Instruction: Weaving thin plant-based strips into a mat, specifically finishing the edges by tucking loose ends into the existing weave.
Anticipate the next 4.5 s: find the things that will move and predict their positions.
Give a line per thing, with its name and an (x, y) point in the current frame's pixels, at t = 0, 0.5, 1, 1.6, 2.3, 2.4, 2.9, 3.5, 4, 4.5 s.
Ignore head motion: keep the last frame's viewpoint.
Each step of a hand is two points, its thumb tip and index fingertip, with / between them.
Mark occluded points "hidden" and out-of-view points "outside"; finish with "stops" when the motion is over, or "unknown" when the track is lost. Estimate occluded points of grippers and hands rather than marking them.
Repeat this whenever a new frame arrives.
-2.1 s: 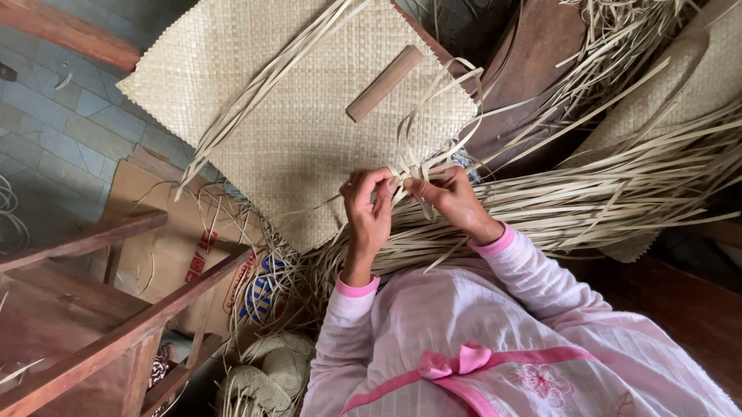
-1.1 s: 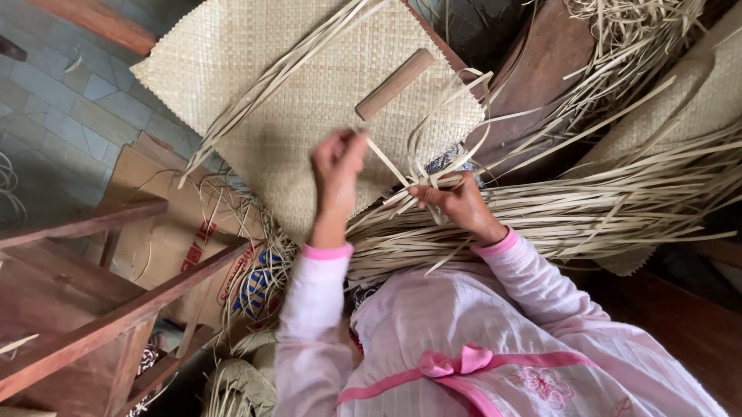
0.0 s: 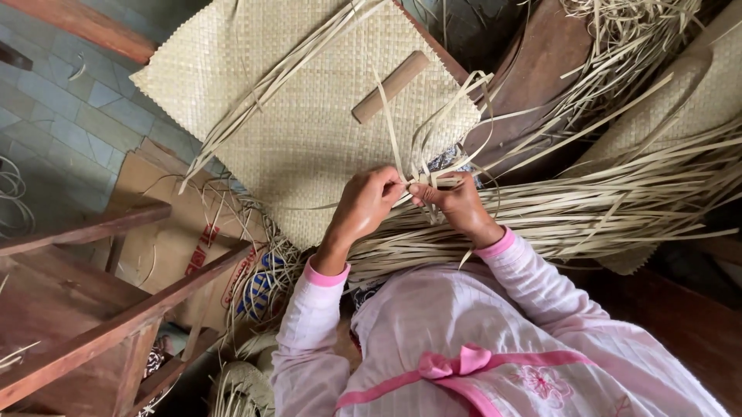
left hand: (400, 187)/(399, 189) (403, 173)/(403, 173) (415, 173)/(416, 178) (415, 171)/(414, 171) (404, 174)/(405, 173) (403, 174)/(406, 176) (407, 172)/(409, 171) (408, 167)/(407, 171) (410, 177)/(408, 178) (417, 174)/(418, 171)
right hand: (402, 185)/(413, 197) (409, 180)/(415, 191) (411, 180)/(413, 188) (418, 179)/(429, 187) (423, 179)/(429, 184) (420, 177)/(427, 184) (422, 182)/(428, 186) (425, 183)/(427, 183) (421, 182)/(424, 174) (412, 183)/(417, 164)

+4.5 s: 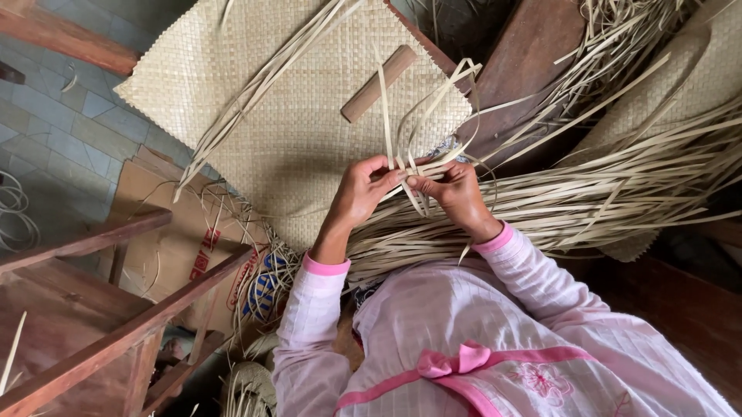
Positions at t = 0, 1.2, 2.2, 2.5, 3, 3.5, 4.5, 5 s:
left hand: (408, 172)/(410, 169) (419, 171)/(416, 169) (413, 170)/(407, 181) (418, 180)/(408, 191) (410, 188)/(410, 186) (418, 188)/(418, 182) (420, 177)/(414, 186) (405, 174)/(402, 178)
right hand: (405, 181)/(409, 161) (412, 172)/(422, 174) (425, 174)/(426, 167) (414, 157)/(421, 134) (399, 161)/(413, 150) (421, 182)/(421, 181) (414, 194)/(430, 198) (412, 190)/(416, 188)

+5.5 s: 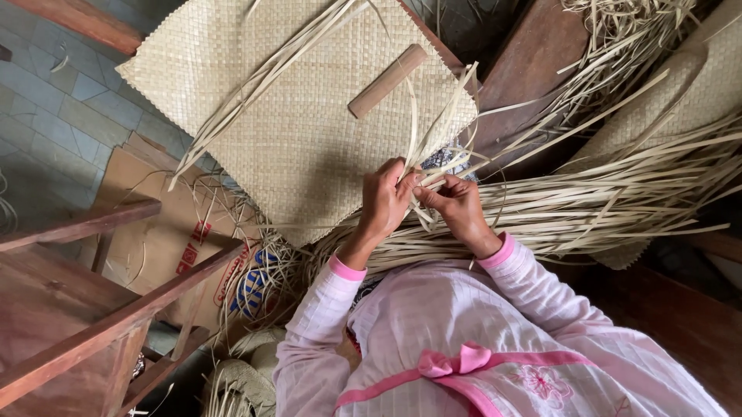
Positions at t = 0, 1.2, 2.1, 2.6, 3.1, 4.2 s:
small unfinished weaving with loose strip ends: (422, 183) (424, 181) (423, 186) (426, 195) (437, 181) (423, 173)
left hand: (422, 173)/(412, 178) (427, 169)/(416, 178) (431, 150)/(430, 157) unknown
right hand: (407, 191)/(418, 192) (412, 197)/(423, 189) (422, 187)/(425, 191) (427, 195)/(432, 199) (430, 176)/(432, 177) (413, 174)/(415, 178)

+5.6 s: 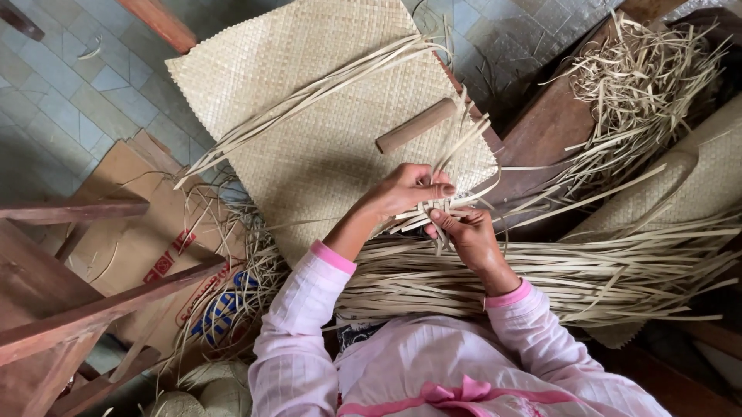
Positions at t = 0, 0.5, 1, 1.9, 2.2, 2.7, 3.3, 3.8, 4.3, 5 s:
small unfinished weaving with loose strip ends: (436, 212) (434, 213) (428, 213) (437, 204) (430, 212) (429, 219) (432, 228) (428, 231) (424, 232) (421, 240)
long thin pale plant strip: hidden hidden hidden hidden hidden (316, 93) (342, 118) (355, 109) (405, 102) (434, 43)
left hand: (453, 191)/(436, 198) (443, 149)/(432, 133) (413, 208)/(413, 207) (266, 142)/(270, 147) (270, 118)/(271, 123) (276, 118)/(273, 120) (388, 158)/(389, 155) (330, 141)/(317, 132) (395, 163)/(392, 149) (388, 90)/(402, 93)
right hand: (424, 210)/(426, 221) (434, 209)/(433, 220) (427, 208)/(427, 217) (440, 203)/(442, 207) (428, 211)/(431, 215) (425, 219)/(429, 222) (428, 229)/(423, 211) (423, 232)/(421, 222) (418, 227)/(414, 216) (415, 241)/(412, 241)

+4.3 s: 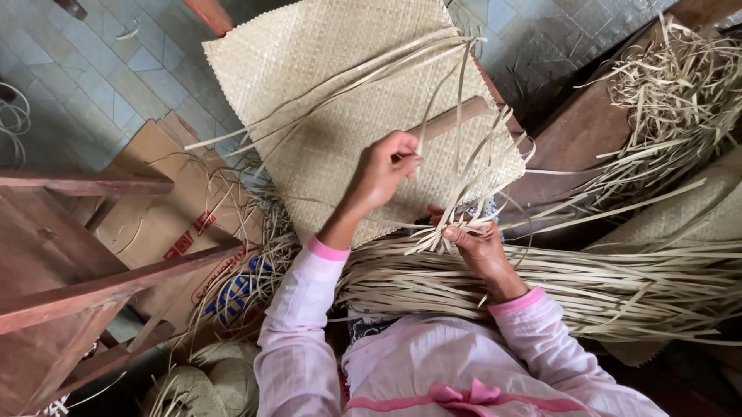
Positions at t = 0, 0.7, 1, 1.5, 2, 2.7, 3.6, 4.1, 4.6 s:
small unfinished weaving with loose strip ends: (444, 232) (440, 240) (450, 233) (454, 243) (451, 243) (485, 203) (483, 209) stops
long thin pale plant strip: (434, 98) (474, 38) (206, 106) (351, 54) (339, 39) (376, 73) (388, 90) stops
left hand: (419, 160)/(417, 145) (424, 83)/(438, 87) (65, 74)/(6, 46) (427, 206)/(450, 206) (404, 192)/(399, 199) (431, 159)/(440, 156) (463, 207)/(482, 204) (457, 211)/(489, 202) (450, 216)/(480, 206)
right hand: (438, 227)/(435, 215) (434, 241)/(430, 240) (446, 234)/(446, 228) (447, 248)/(451, 242) (450, 249)/(452, 245) (483, 200)/(483, 203) (462, 208)/(467, 213) (471, 211)/(473, 216) (480, 203)/(472, 222)

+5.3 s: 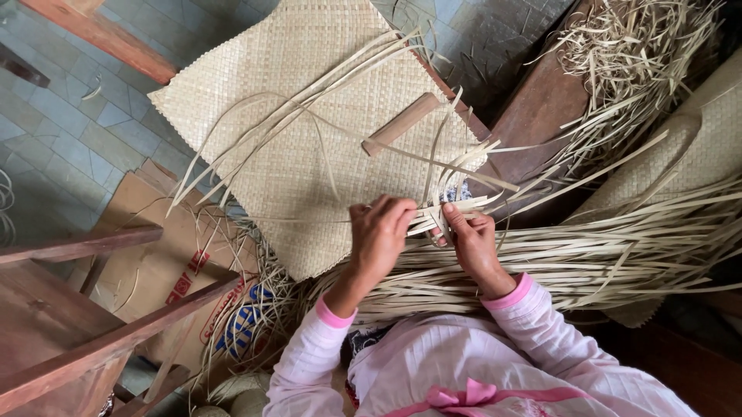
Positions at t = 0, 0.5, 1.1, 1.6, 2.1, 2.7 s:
long thin pale plant strip: (329, 124) (334, 123) (657, 242) (507, 153) (551, 168) (550, 124)
left hand: (413, 214)/(416, 209) (424, 179)/(432, 177) (570, 332)/(602, 342) (436, 232)/(439, 235) (421, 187)/(425, 182) (426, 217)/(438, 214)
right hand: (445, 204)/(439, 215) (443, 208)/(437, 216) (433, 210)/(453, 235) (432, 207)/(434, 224) (434, 203)/(428, 217) (425, 210)/(424, 228)

